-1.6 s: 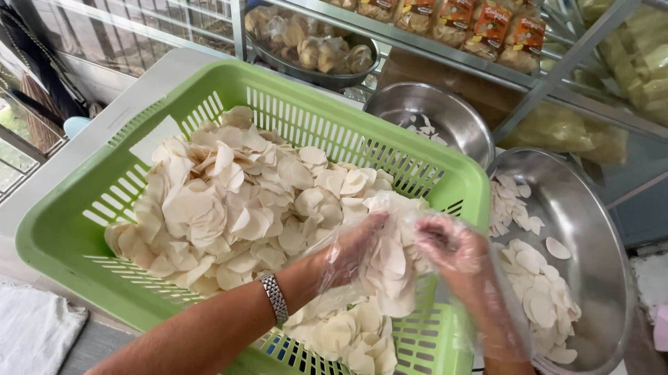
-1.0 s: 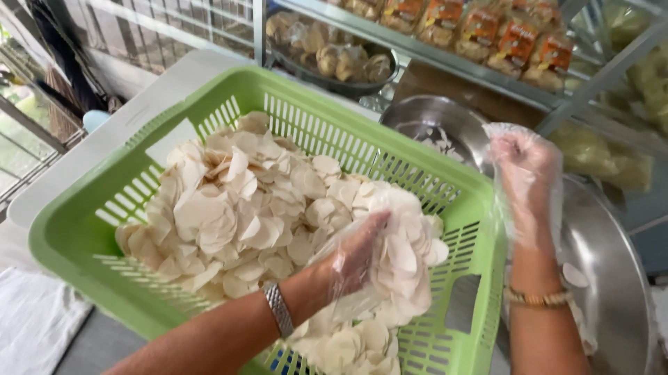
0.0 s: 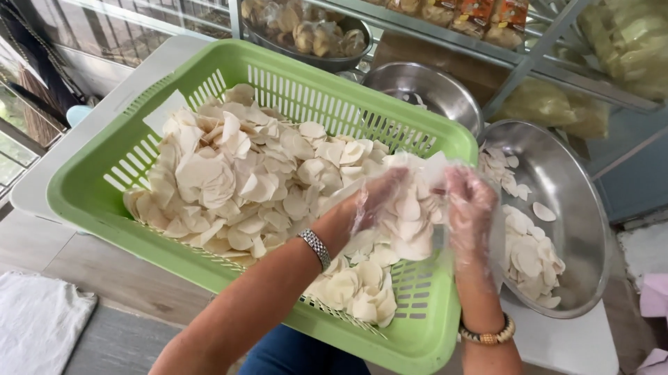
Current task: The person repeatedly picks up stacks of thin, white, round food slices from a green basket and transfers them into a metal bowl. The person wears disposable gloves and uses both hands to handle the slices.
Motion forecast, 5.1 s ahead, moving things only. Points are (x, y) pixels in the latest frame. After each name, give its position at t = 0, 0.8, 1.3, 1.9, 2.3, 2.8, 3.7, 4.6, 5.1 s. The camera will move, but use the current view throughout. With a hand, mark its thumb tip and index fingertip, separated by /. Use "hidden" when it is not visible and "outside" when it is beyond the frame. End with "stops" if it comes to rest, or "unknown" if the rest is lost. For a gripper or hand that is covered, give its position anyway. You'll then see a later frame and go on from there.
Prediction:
handful of white round slices: (411, 208) (403, 192) (400, 203) (401, 203) (386, 182) (398, 195) (394, 199) stops
left hand: (412, 167)/(412, 190) (383, 151)/(424, 174) (388, 160)/(421, 191) (381, 158)/(420, 179) (374, 149)/(406, 170) (380, 140)/(401, 170) (381, 146)/(412, 180) (375, 146)/(398, 170) (377, 146)/(396, 171)
right hand: (446, 173)/(444, 172) (460, 199)/(461, 188) (416, 212)/(413, 198) (517, 156)/(519, 154) (389, 192)/(392, 184) (518, 153)/(526, 145) (405, 193)/(406, 185) (412, 193)/(419, 185) (410, 194)/(420, 181)

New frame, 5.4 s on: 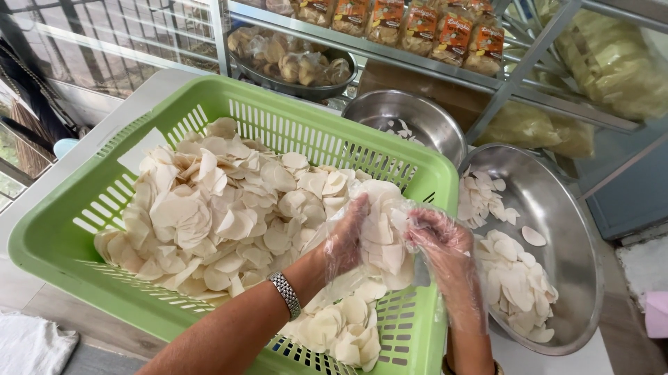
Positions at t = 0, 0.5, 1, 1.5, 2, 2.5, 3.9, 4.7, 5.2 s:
handful of white round slices: (384, 233) (382, 232) (379, 222) (384, 215) (387, 218) (387, 230) (398, 239) stops
broken white slice pieces: hidden (407, 225) (453, 117) (437, 116) hidden hidden hidden hidden hidden
left hand: (364, 192)/(400, 212) (364, 190)/(393, 208) (352, 169)/(381, 189) (349, 177)/(392, 191) (352, 178)/(395, 195) (364, 187)/(408, 204) (381, 192)/(419, 216) (393, 197)/(424, 226) (390, 195)/(421, 222)
right hand: (413, 229)/(412, 215) (407, 231)/(410, 212) (448, 130)/(456, 121) (436, 118)/(438, 116) (426, 133)/(433, 128) (399, 241)/(395, 212) (539, 201)/(543, 197) (402, 239)/(410, 206) (409, 226)/(415, 210)

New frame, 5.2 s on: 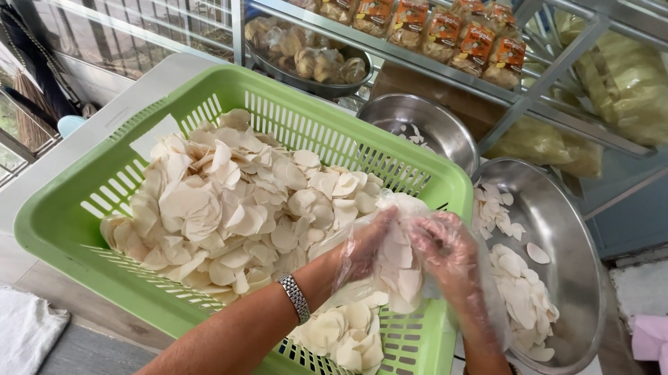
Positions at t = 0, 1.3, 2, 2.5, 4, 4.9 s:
handful of white round slices: (400, 253) (399, 249) (392, 229) (405, 241) (416, 242) (409, 256)
left hand: (395, 204)/(424, 233) (391, 198)/(403, 224) (376, 195)/(390, 211) (383, 197)/(423, 220) (405, 197)/(413, 216) (408, 214)/(415, 236)
right hand: (411, 236)/(420, 221) (469, 141)/(477, 137) (417, 236)/(416, 223) (504, 242)/(511, 235) unknown

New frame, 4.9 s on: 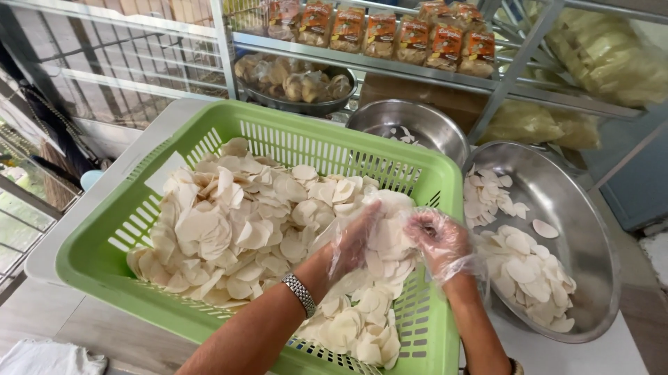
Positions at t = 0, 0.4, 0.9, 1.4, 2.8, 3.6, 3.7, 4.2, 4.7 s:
handful of white round slices: (390, 231) (384, 227) (383, 230) (382, 223) (379, 234) (379, 231) (378, 230) (377, 231) (373, 233)
left hand: (380, 192)/(396, 214) (377, 190)/(390, 215) (382, 191)/(391, 218) (374, 190)/(390, 206) (388, 221)/(389, 227) (386, 232)/(391, 239) (386, 234)/(390, 244) (383, 228)/(379, 241) (376, 224)/(371, 243)
right hand: (404, 230)/(409, 219) (401, 243)/(408, 218) (395, 247)/(396, 225) (390, 240)/(393, 215) (410, 226)/(408, 214) (395, 235)/(403, 221) (396, 232)/(405, 218) (415, 220)/(425, 233) (515, 185)/(531, 179)

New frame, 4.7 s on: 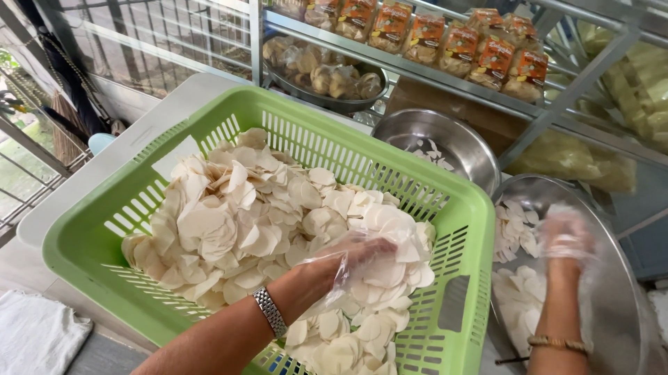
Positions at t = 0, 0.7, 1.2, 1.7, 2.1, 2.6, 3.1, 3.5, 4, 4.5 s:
handful of white round slices: (390, 253) (391, 261) (397, 254) (391, 259) (385, 257) (397, 250) (395, 250) (397, 234) (391, 244) (390, 246)
left hand: (396, 244)/(387, 263) (404, 235)/(406, 256) (383, 240)/(406, 240) (388, 227)/(394, 246) (393, 221)/(415, 252) (384, 209)/(407, 240) (379, 208)/(411, 239) (384, 206)/(421, 247) (367, 207)/(405, 229) (367, 209)/(402, 232)
right hand: (546, 219)/(565, 215) (421, 260)/(422, 245) (522, 232)/(527, 225) (550, 221)/(558, 217) (450, 274)/(419, 240) (569, 221)/(574, 216) (445, 243)/(443, 228) (389, 262)/(390, 250) (519, 147)/(524, 138) (460, 173)/(453, 167)

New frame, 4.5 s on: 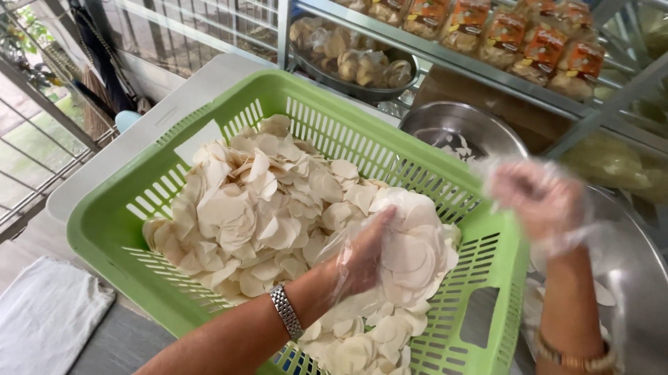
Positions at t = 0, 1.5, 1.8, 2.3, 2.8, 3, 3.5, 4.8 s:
handful of white round slices: (412, 246) (415, 264) (413, 268) (407, 248) (409, 247) (408, 246) (404, 253) (410, 238)
left hand: (392, 204)/(427, 232) (406, 213)/(429, 244) (417, 221)/(433, 258) (419, 250)/(417, 254) (423, 253)/(431, 250) (426, 254)/(432, 252) (415, 243)/(397, 239) (395, 202)/(428, 232)
right hand: (499, 173)/(492, 166) (474, 255)/(457, 245) (464, 263)/(467, 255) (483, 262)/(492, 254) (433, 273)/(452, 236) (446, 273)/(457, 242) (475, 255)/(472, 247) (407, 281)/(412, 267)

